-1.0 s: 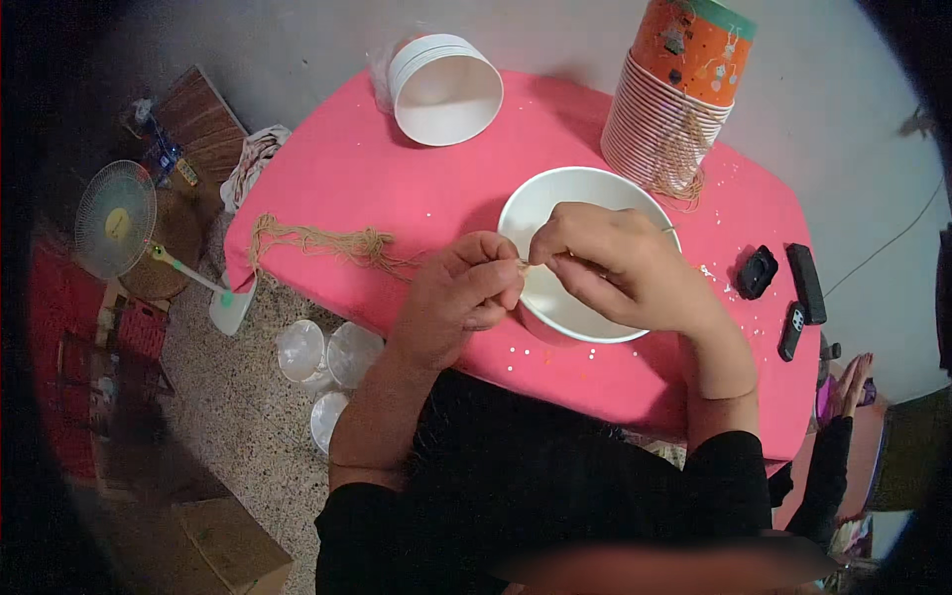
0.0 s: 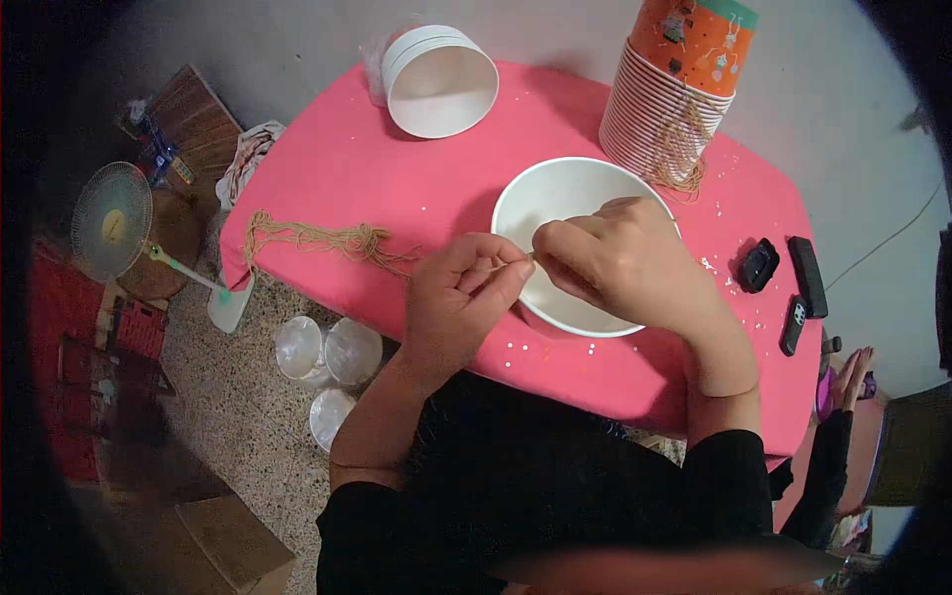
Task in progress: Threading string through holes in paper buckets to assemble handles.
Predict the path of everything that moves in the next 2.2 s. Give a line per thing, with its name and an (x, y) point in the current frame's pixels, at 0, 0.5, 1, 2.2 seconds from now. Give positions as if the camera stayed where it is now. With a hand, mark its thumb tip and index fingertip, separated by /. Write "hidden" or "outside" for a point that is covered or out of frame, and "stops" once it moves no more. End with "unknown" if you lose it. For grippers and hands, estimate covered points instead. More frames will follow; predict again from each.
piece of brown twine: (533, 256) (533, 248) (523, 236) (550, 210)
left hand: (518, 267)/(517, 263) (517, 286)/(523, 267) (524, 244)/(521, 226) (492, 249)/(490, 242)
right hand: (557, 265)/(565, 253) (574, 242)/(578, 230) (571, 246)/(573, 233) (616, 193)/(616, 185)

